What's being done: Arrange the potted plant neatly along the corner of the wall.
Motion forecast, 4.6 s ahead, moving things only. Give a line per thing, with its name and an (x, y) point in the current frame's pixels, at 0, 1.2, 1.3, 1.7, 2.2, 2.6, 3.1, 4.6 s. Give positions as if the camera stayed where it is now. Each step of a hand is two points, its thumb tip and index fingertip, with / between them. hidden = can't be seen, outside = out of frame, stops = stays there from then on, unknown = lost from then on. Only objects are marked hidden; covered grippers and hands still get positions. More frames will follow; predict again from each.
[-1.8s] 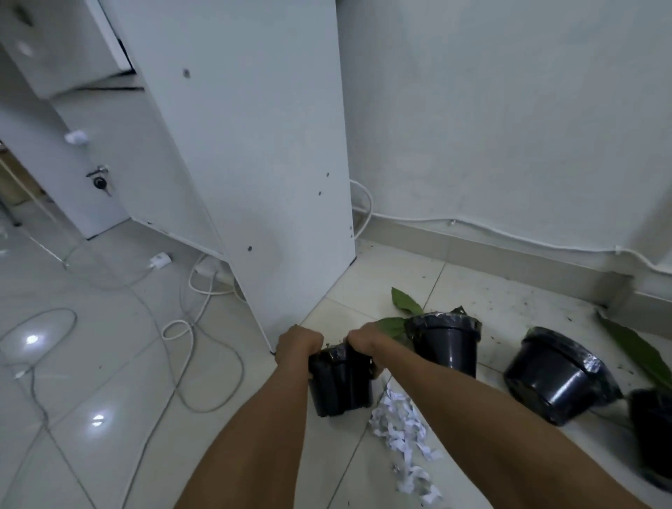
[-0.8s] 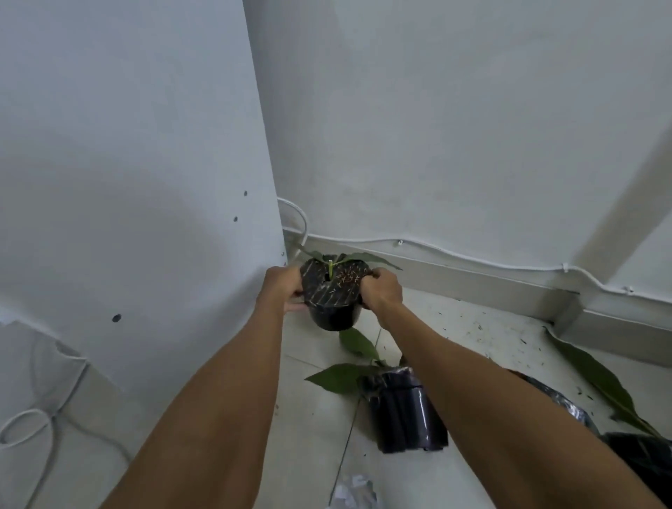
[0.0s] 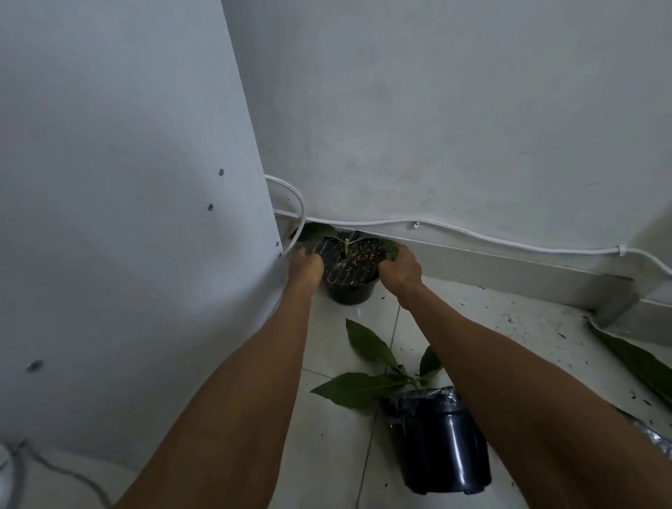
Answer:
black pot with leafy plant: (438, 438) (460, 386) (467, 355) (463, 306) (452, 296) stops
black pot with two upright leaves: (646, 432) (646, 432) (646, 432) (646, 432) (646, 432) (646, 432) (621, 483) (565, 316)
left hand: (317, 263)/(316, 250) (420, 371)/(422, 357) (430, 346)/(433, 328) (430, 314)/(424, 293) (422, 301)/(419, 290) (513, 335)/(478, 334) (591, 416)/(573, 413) (541, 334)/(520, 314)
right hand: (387, 268)/(388, 251) (510, 385)/(510, 390) (512, 359)/(515, 364) (508, 315)/(506, 306) (485, 300)/(492, 298) (626, 346)/(623, 351) outside (630, 333)/(626, 313)

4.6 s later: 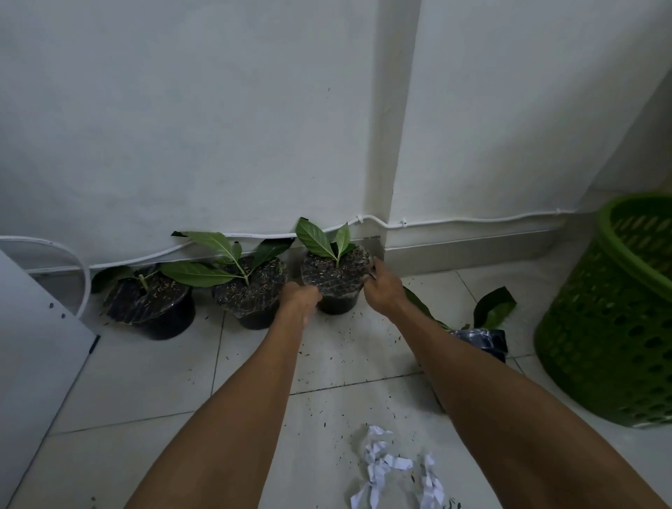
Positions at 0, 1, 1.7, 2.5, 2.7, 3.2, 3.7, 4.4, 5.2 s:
black pot with two long leaves: (478, 348) (483, 379) (446, 312) (432, 287) (430, 287) (430, 285) (428, 282) (427, 280) (438, 286)
left hand: (318, 298)/(308, 288) (448, 339)/(448, 352) (415, 320)/(405, 291) (416, 292)/(403, 276) (416, 291)/(399, 277) (417, 292)/(400, 276) (418, 288)/(399, 273) (416, 291)/(399, 275) (327, 356)/(313, 334)
right hand: (365, 275)/(365, 262) (483, 334)/(485, 350) (471, 331)/(473, 318) (436, 257)/(454, 251) (437, 256)/(444, 250) (444, 260)/(447, 257) (451, 265)/(449, 263) (450, 268)/(444, 265) (398, 331)/(398, 291)

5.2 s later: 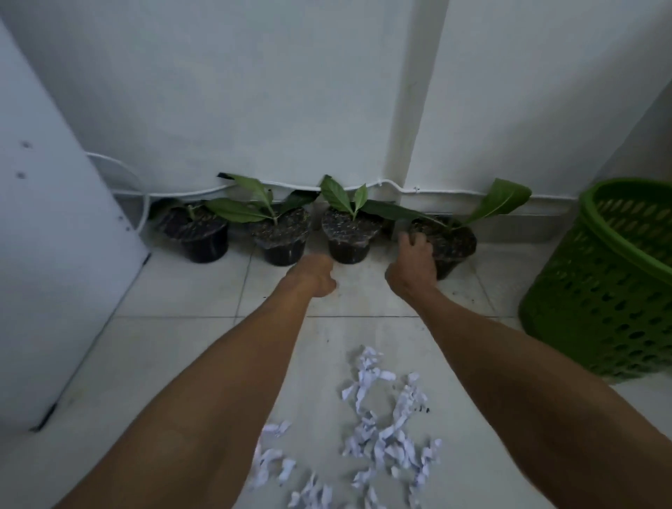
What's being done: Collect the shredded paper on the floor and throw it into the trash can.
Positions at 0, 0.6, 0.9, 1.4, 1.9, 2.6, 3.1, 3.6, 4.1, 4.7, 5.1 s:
bunch of shredded white paper: (269, 457) (269, 457) (269, 457) (222, 431) (252, 424) (527, 224) outside (642, 341) hidden hidden hidden
bunch of shredded white paper: (313, 493) (313, 493) (313, 493) (313, 493) (313, 493) (313, 493) (313, 493) (313, 493) (313, 493) outside (298, 478)
left hand: (337, 280)/(327, 265) (184, 433)/(176, 359) (201, 454)/(205, 357) (222, 427)/(224, 408) (220, 420)/(223, 414) (492, 224)/(488, 220) outside (614, 234)/(611, 215) (335, 362)/(330, 319) outside/(270, 438) outside/(257, 454)
right hand: (398, 270)/(403, 239) (257, 421)/(254, 365) (249, 442)/(251, 361) (256, 434)/(256, 409) (291, 404)/(285, 398) (536, 215)/(528, 217) outside outside (400, 355)/(402, 334) outside/(296, 477) (308, 481)/(309, 417)

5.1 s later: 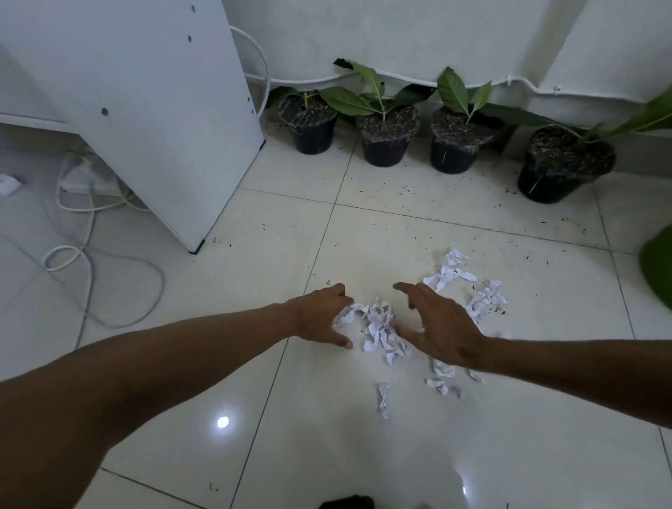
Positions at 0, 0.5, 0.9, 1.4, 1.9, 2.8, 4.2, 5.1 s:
bunch of shredded white paper: (378, 329) (378, 328) (374, 321) (373, 313) (581, 182) outside hidden hidden
bunch of shredded white paper: (467, 294) (467, 294) (467, 294) (467, 294) (467, 294) (467, 294) (461, 313) (450, 314)
left hand: (351, 347)/(345, 307) (354, 336)/(359, 301) (363, 360)/(362, 291) (362, 318)/(353, 319) (568, 186)/(561, 189) outside (435, 278)/(442, 260) (443, 334)/(449, 295)
right hand: (391, 324)/(397, 283) (374, 370)/(399, 298) (381, 361)/(378, 281) (370, 323)/(378, 315) (581, 182)/(591, 194) outside (503, 303)/(527, 289) (427, 370)/(456, 300)

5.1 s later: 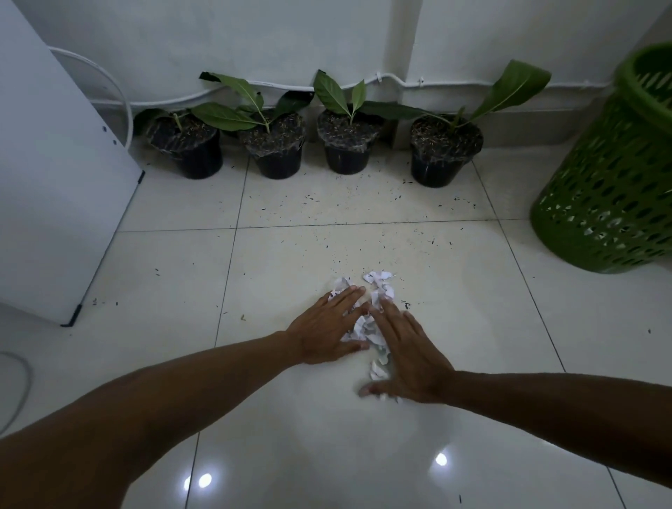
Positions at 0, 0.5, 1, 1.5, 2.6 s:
bunch of shredded white paper: (370, 320) (374, 309) (372, 292) (369, 298) outside
left hand: (368, 342)/(368, 298) (362, 353)/(357, 290) (364, 312)/(362, 280) (335, 297)/(347, 295) outside
right hand: (358, 387)/(373, 304) (375, 398)/(391, 323) (374, 313)/(372, 267) (388, 313)/(391, 302) outside

